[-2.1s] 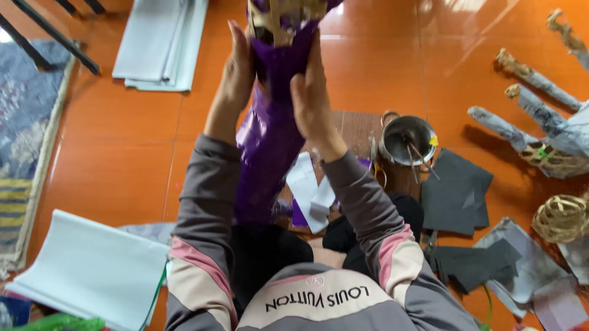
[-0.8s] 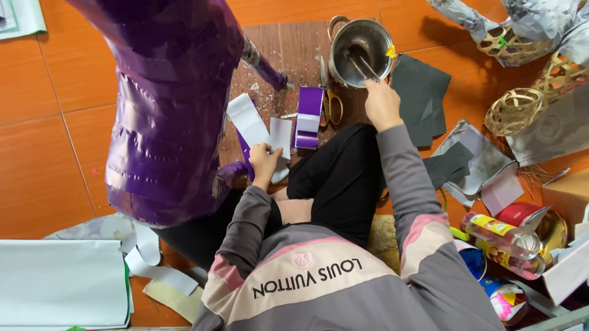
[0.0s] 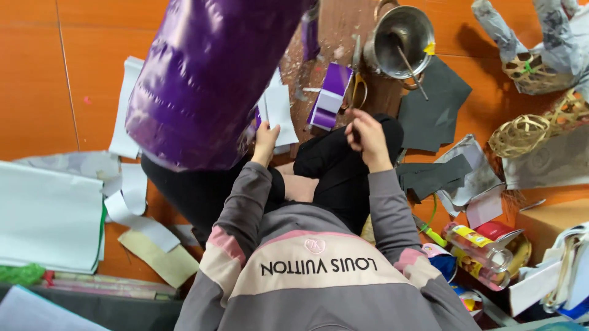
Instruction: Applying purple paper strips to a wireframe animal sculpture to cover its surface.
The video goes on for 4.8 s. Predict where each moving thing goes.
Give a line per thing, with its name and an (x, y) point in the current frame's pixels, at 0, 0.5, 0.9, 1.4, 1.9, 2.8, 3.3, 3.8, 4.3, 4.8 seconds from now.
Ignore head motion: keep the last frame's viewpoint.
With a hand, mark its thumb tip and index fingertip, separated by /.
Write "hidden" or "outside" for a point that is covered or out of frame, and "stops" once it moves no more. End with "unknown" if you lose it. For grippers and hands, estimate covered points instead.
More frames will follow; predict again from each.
wooden glue stick: (352, 115) (283, 110) (304, 155) (304, 129) (290, 101) (406, 57) (412, 76) stops
purple paper strip with white back: (279, 112) (284, 123) (283, 120) (281, 116) (274, 113) (284, 104) (300, 109) (323, 111) outside outside
left hand: (282, 124)/(274, 121) (284, 124)/(282, 126) (277, 121)/(274, 124) (275, 120)/(270, 125) (273, 123)/(268, 127) (277, 108)/(282, 104) (288, 120)/(276, 87) (259, 145)/(258, 136) outside outside
right hand: (353, 120)/(347, 110) (308, 136)/(295, 120) (323, 174)/(317, 165) (326, 156)/(319, 144) (311, 132)/(303, 116) (393, 98)/(401, 75) (329, 112)/(334, 116) (406, 89)/(408, 86) outside outside

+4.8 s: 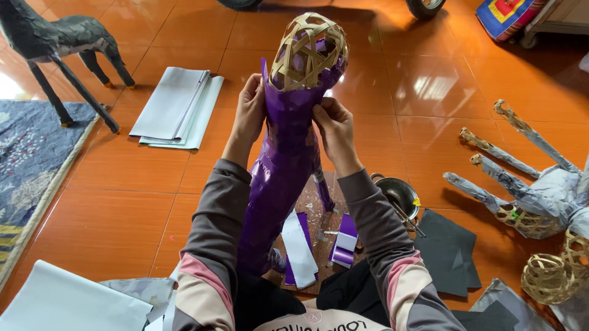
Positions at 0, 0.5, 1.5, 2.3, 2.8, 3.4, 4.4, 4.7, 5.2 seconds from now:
wooden glue stick: (399, 213) (399, 213) (399, 213) (399, 213) (399, 213) (399, 213) (364, 245) (320, 244) (314, 241)
short purple paper strip with white back: (344, 248) (344, 248) (344, 248) (344, 245) (354, 226) (336, 249) (316, 262) stops
left hand: (264, 80)/(270, 83) (278, 83)/(277, 83) (258, 76)/(263, 102) (317, 268)/(323, 265) (317, 268)/(319, 261) (327, 259)/(325, 256) (308, 265)/(305, 262) (320, 271)/(314, 268) (318, 274)/(314, 271)
right hand: (315, 107)/(316, 107) (309, 106)/(311, 101) (331, 86)/(332, 92) (348, 242)/(349, 240) (360, 229)/(358, 224) (354, 226)/(351, 225) (372, 254)/(366, 248) (345, 270)/(336, 262) (338, 271)/(330, 258)

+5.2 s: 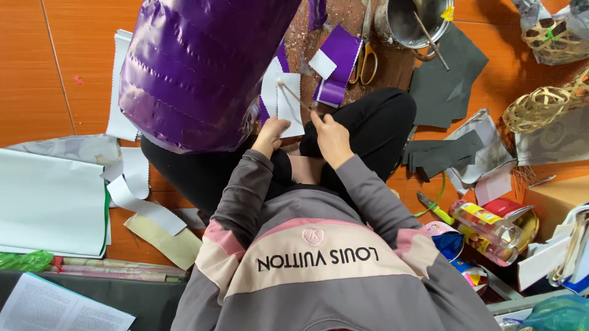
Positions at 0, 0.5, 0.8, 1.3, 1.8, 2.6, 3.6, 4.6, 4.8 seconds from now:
wooden glue stick: (296, 97) (312, 100) (315, 98) (338, 91) (342, 117) (400, 44) hidden (460, 68) (460, 68)
short purple paper strip with white back: (289, 105) (290, 107) (288, 106) (306, 87) (305, 38) (330, 43) (354, 71) hidden hidden
left hand: (295, 121)/(289, 115) (291, 123)/(286, 118) (291, 123)/(286, 116) (307, 98)/(305, 77) (293, 49)/(289, 33) (318, 42)/(324, 28) (294, 98)/(289, 77) unknown
right hand: (323, 127)/(314, 112) (329, 126)/(323, 115) (335, 127)/(328, 116) (359, 130)/(354, 113) (362, 146)/(356, 130) (409, 86)/(406, 73) (475, 91)/(491, 84) unknown

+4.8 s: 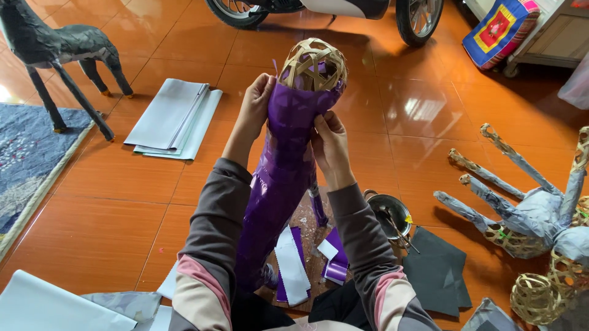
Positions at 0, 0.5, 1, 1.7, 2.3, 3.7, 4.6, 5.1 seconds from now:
wooden glue stick: (394, 227) (394, 227) (394, 227) (394, 227) (394, 227) (398, 222) (374, 232) (328, 277)
short purple paper strip with white back: (296, 105) (295, 108) (299, 110) (297, 106) (289, 116) hidden hidden hidden
long purple paper strip with white back: (291, 265) (291, 265) (291, 265) (291, 265) (291, 265) (298, 264) (297, 262) (302, 277)
left hand: (273, 75)/(276, 88) (271, 91)/(266, 81) (264, 80)/(284, 70) (264, 91)/(291, 93) (247, 108)/(243, 93) (297, 294)/(292, 295) (295, 284)/(293, 281) (299, 281)/(292, 283)
right hand: (317, 116)/(318, 118) (320, 118)/(320, 116) (328, 115)/(350, 97) (307, 145)/(327, 124) (348, 168)/(340, 157) (408, 234)/(407, 235) (373, 250)/(374, 246) (331, 281)/(326, 274)

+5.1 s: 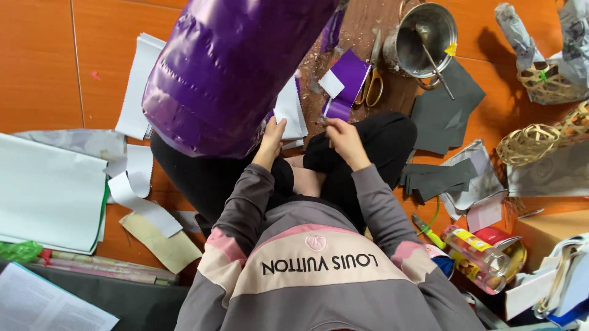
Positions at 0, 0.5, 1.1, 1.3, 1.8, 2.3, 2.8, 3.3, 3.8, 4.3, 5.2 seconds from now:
wooden glue stick: (324, 121) (293, 108) (301, 156) (323, 149) (286, 85) (307, 83) (338, 98) (455, 90) stops
long purple paper strip with white back: (289, 110) (289, 113) (286, 109) (285, 110) (281, 100) (283, 102) (286, 100) (321, 101) (356, 114) (397, 6) hidden
left hand: (287, 118)/(277, 117) (287, 118)/(282, 118) (278, 117)/(272, 119) (278, 117)/(276, 116) (280, 123)/(283, 121) (279, 120)/(281, 119) (280, 122)/(282, 120) (311, 98)/(317, 89) (339, 124)/(350, 104) outside unknown
right hand: (329, 129)/(324, 120) (313, 132)/(303, 115) (322, 179)/(314, 168) (339, 171)/(333, 160) (299, 109)/(293, 94) (322, 117)/(314, 99) (349, 117)/(348, 106) (369, 104)/(363, 102) (370, 119)/(375, 119) (390, 107)/(405, 101) unknown

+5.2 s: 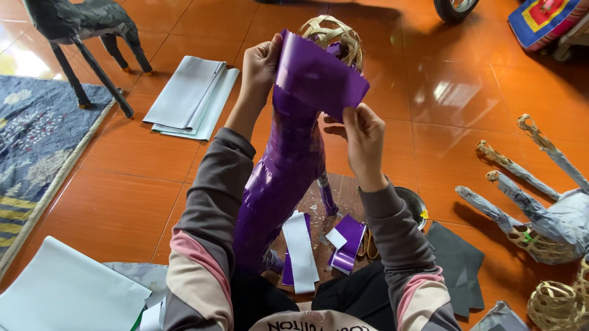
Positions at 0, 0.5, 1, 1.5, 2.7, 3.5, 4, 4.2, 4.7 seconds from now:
long purple paper strip with white back: (318, 76) (320, 80) (316, 80) (312, 86) (315, 77) (310, 84) (304, 93) stops
left hand: (278, 35)/(270, 62) (282, 31)/(280, 60) (296, 56)/(297, 63) (292, 58)/(298, 58) (270, 50)/(288, 60) (276, 59)/(291, 71) (267, 74)/(288, 75) (242, 94)/(266, 89) (263, 93)/(297, 89)
right hand: (345, 110)/(337, 116) (350, 98)/(338, 105) (342, 96)/(335, 103) (339, 98)/(332, 102) (360, 102)/(363, 88) (330, 124)/(327, 111) (328, 138)/(328, 122) (325, 146)/(334, 125) (307, 139)/(321, 114)

